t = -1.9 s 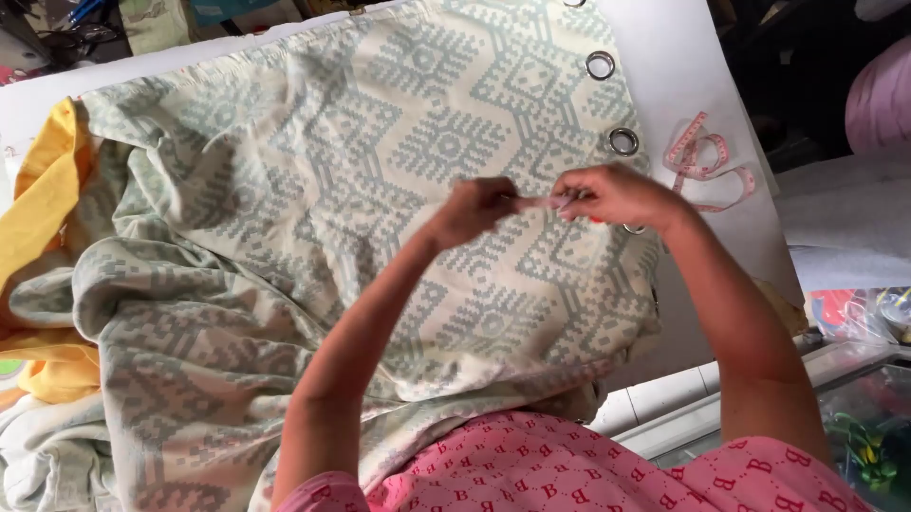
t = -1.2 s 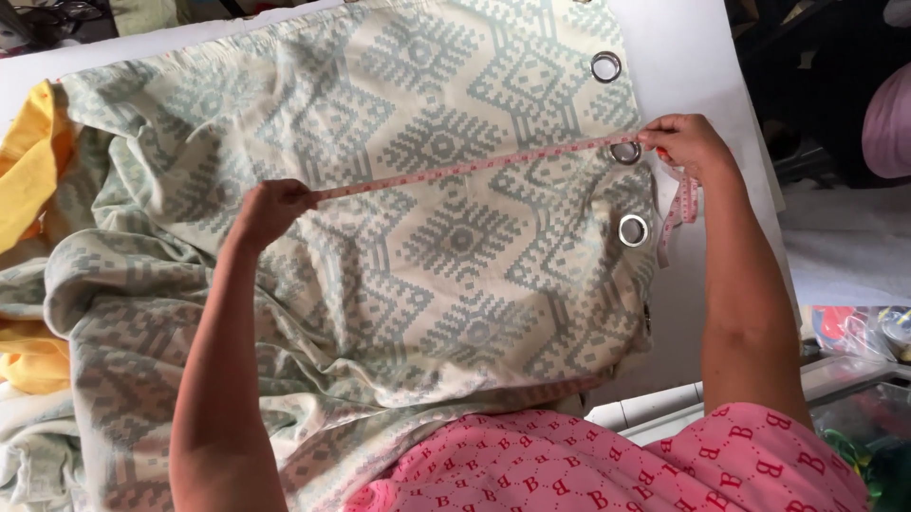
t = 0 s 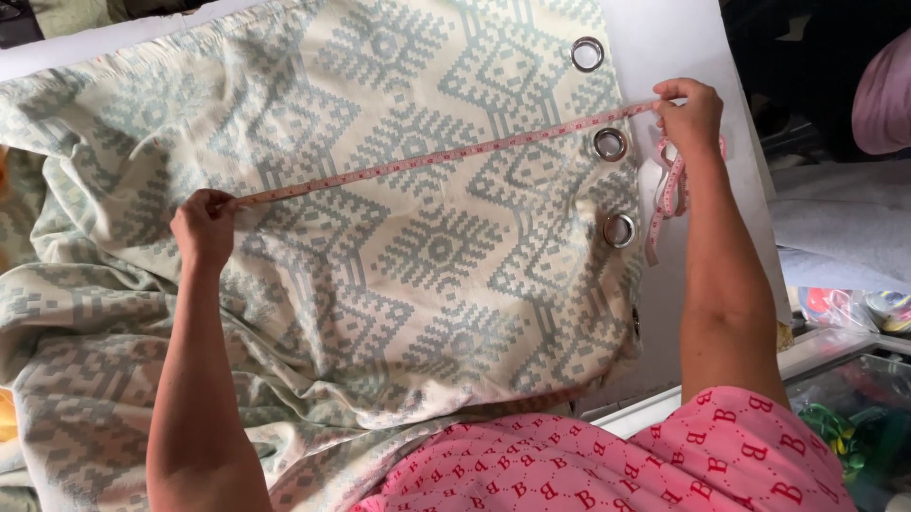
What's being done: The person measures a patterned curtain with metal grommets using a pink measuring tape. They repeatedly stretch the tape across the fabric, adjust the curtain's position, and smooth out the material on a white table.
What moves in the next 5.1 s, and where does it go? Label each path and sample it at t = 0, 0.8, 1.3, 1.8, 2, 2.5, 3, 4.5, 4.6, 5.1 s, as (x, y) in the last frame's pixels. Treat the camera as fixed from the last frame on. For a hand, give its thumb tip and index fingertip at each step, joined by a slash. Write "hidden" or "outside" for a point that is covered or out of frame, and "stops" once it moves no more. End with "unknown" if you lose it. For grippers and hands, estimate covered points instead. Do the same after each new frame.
pink measuring tape: (477, 148) (474, 159) (457, 153) (455, 150) (456, 150) (456, 149) (457, 152) (376, 174) (373, 174) (382, 174)
small orange marking chalk: hidden hidden hidden hidden hidden hidden hidden (187, 187) (188, 187) (175, 172)
left hand: (232, 202)/(233, 200) (209, 214)/(206, 210) (196, 215)/(177, 213) (199, 214)/(176, 213) (198, 213)/(176, 213) (207, 210)/(170, 212) (207, 231)/(203, 233) (249, 231)/(195, 216) (246, 231)/(197, 217) (233, 236)/(184, 217)
right hand: (658, 103)/(653, 91) (651, 129)/(652, 129) (634, 105)/(637, 104) (633, 101)/(635, 102) (634, 100)/(634, 101) (634, 100)/(635, 102) (626, 103)/(636, 103) (184, 194)/(181, 188) (185, 194)/(182, 188) (172, 170)/(166, 162)

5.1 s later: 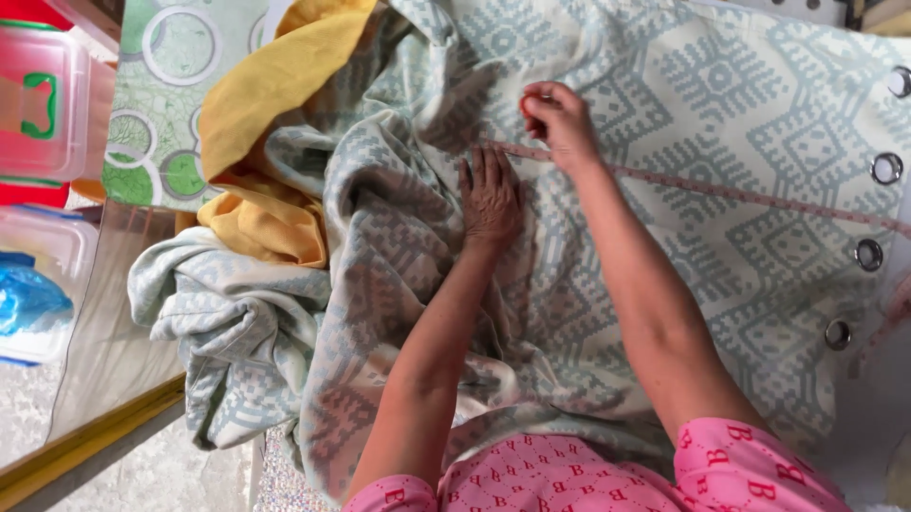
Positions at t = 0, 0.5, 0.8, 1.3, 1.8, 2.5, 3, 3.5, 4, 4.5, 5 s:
green and cream patterned curtain with grommets: (548, 235) (548, 235) (548, 235) (548, 235) (545, 235) (541, 218) (543, 214) (565, 248) (565, 198) (552, 204) (582, 237)
pink measuring tape: (740, 195) (750, 197) (749, 198) outside outside (903, 323) (910, 340) outside (909, 328) (909, 323) outside
left hand: (522, 181)/(498, 146) (527, 188)/(503, 148) (530, 183)/(504, 147) (522, 180)/(501, 150) (503, 207)/(482, 152) (513, 187)/(469, 136) (492, 344)/(479, 321) (466, 358)/(454, 338) (464, 337)/(470, 310) (506, 335)/(484, 339) (516, 224)/(492, 179)
right hand: (527, 103)/(525, 93) (682, 192)/(677, 166) (682, 180)/(693, 180) outside (852, 314)/(864, 295) (843, 247)/(848, 231) (847, 430)/(832, 445) (811, 409)/(808, 426) (782, 406)/(773, 421) (845, 439)/(839, 439) (848, 283)/(862, 257)

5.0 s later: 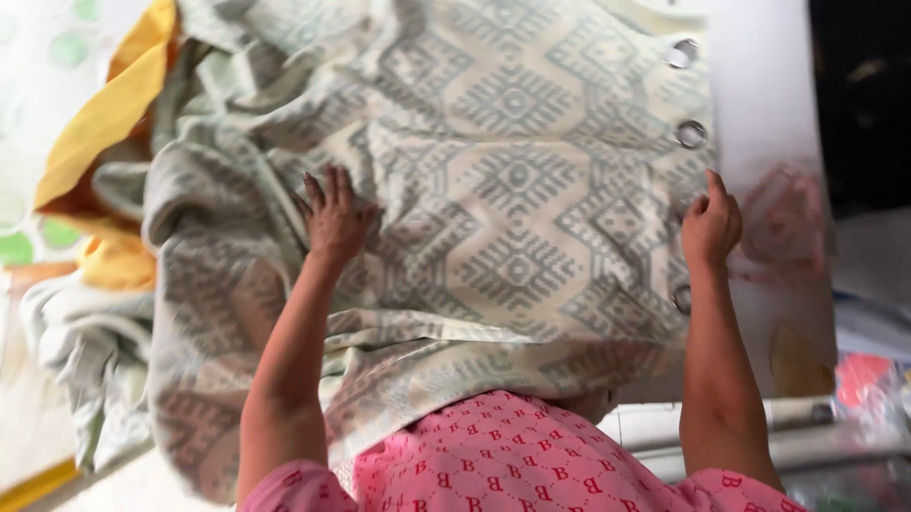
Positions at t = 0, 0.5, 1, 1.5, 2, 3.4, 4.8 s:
pink measuring tape: (780, 220) (775, 207) (776, 203) (779, 192) (660, 225) (568, 190) (559, 186)
left hand: (374, 207)/(340, 169) (350, 181)/(317, 150) (372, 174)/(327, 139) (555, 213)/(563, 189) (569, 222)/(564, 223) (336, 191)/(332, 188) (317, 185)/(302, 183)
right hand: (707, 197)/(712, 168) (695, 202)/(701, 168) (693, 205)/(703, 176) (646, 243)/(655, 223) (671, 232)/(671, 224) (720, 187)/(721, 183) (726, 182)/(725, 179)

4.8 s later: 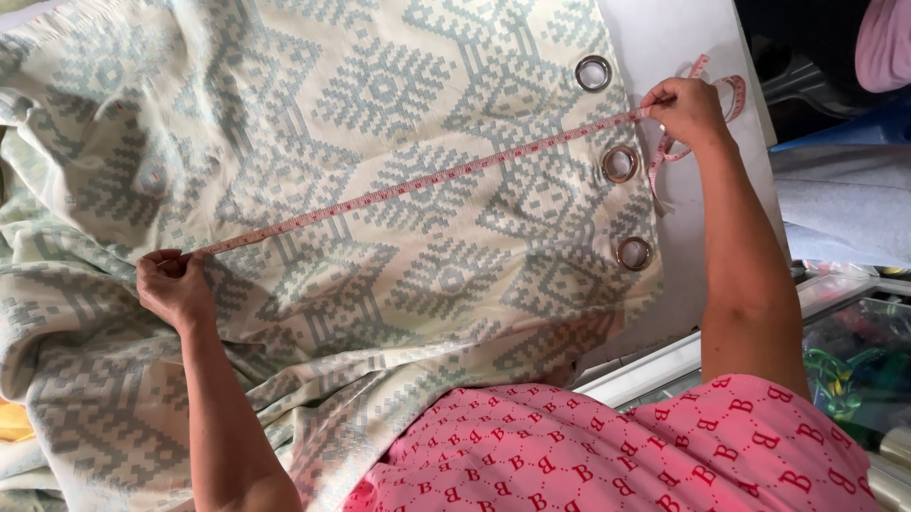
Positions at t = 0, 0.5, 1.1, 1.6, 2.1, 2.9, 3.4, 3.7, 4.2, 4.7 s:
green and cream patterned curtain with grommets: (306, 235) (306, 235) (306, 235) (306, 235) (306, 235) (306, 235) (306, 235) (306, 235) (306, 235) (337, 184)
pink measuring tape: (463, 171) (466, 171) (442, 181) (439, 185) (403, 196) (452, 185) (439, 178) (464, 183) (659, 141) (689, 127)
left hand: (197, 248)/(176, 255) (199, 254)/(189, 253) (245, 268)/(198, 254) (257, 257)/(207, 249) (249, 254)/(206, 242) (261, 266)/(206, 253) (265, 275)/(211, 253) (254, 280)/(200, 265) (255, 294)/(211, 259) (264, 299)/(217, 248)
right hand: (644, 110)/(642, 107) (644, 112)/(641, 111) (607, 80)/(607, 63) (206, 227)/(204, 224) (199, 223)/(195, 221) (398, 192)/(393, 171) (454, 181)/(454, 165) (473, 178)/(475, 174) (768, 191)/(769, 176) (621, 178)/(634, 154)

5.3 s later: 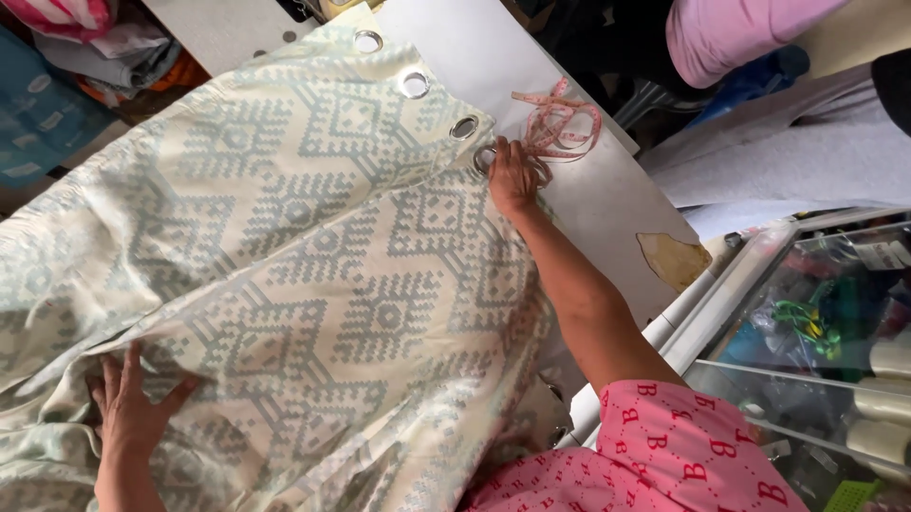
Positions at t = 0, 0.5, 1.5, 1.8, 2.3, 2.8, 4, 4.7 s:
green and cream patterned curtain with grommets: (270, 292) (272, 292) (264, 325) (263, 349) (292, 393) (290, 391) (283, 378) (283, 378)
pink measuring tape: (557, 125) (558, 121) (564, 125) (569, 128) (555, 132) (553, 128) (480, 259) (505, 252)
left hand: (192, 378)/(130, 340) (224, 392)/(177, 382) (192, 408)/(115, 444) (227, 430)/(159, 432) (227, 420)/(159, 430) (236, 423)/(166, 445) (239, 419)/(256, 422) (329, 396)/(328, 388)
right hand: (495, 157)/(500, 136) (511, 156)/(509, 130) (528, 181)/(518, 162) (583, 171)/(577, 159) (536, 208)/(522, 182) (542, 194)/(528, 181) (595, 189)/(593, 181) (377, 386)/(334, 348)

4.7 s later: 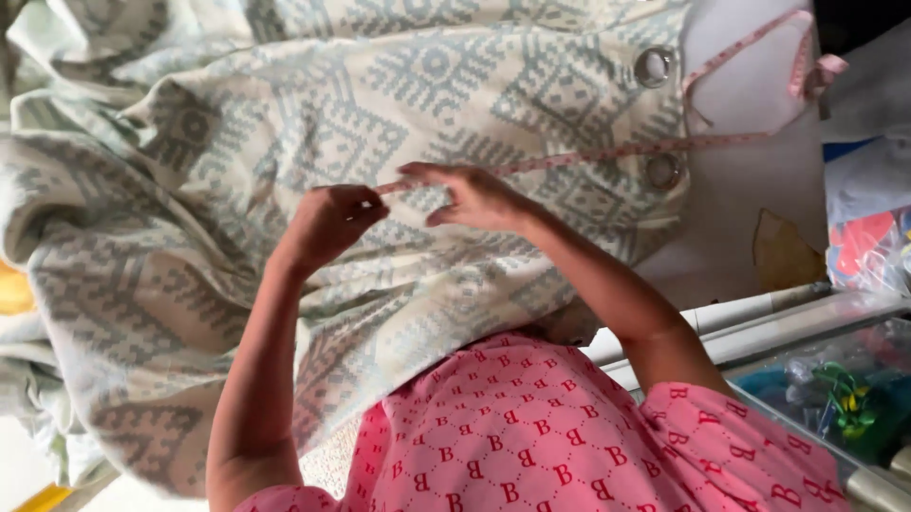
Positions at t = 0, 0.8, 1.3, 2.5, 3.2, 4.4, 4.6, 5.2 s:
pink measuring tape: (626, 149) (510, 162) (522, 146) (517, 144) (511, 147) (512, 144) (501, 145) (493, 146)
left hand: (378, 210)/(379, 203) (257, 185)/(253, 187) (255, 185)/(246, 187) (238, 186)/(225, 185) (237, 187)/(224, 184) (259, 199)/(246, 190) (272, 204)/(241, 186) (308, 212)/(251, 187)
right hand: (427, 222)/(403, 164) (565, 162)/(564, 166) (734, 120)/(739, 126) (709, 105)/(705, 98) (708, 104)/(707, 102) (707, 104)/(706, 99) (708, 102)/(705, 101) (501, 109)/(500, 82)

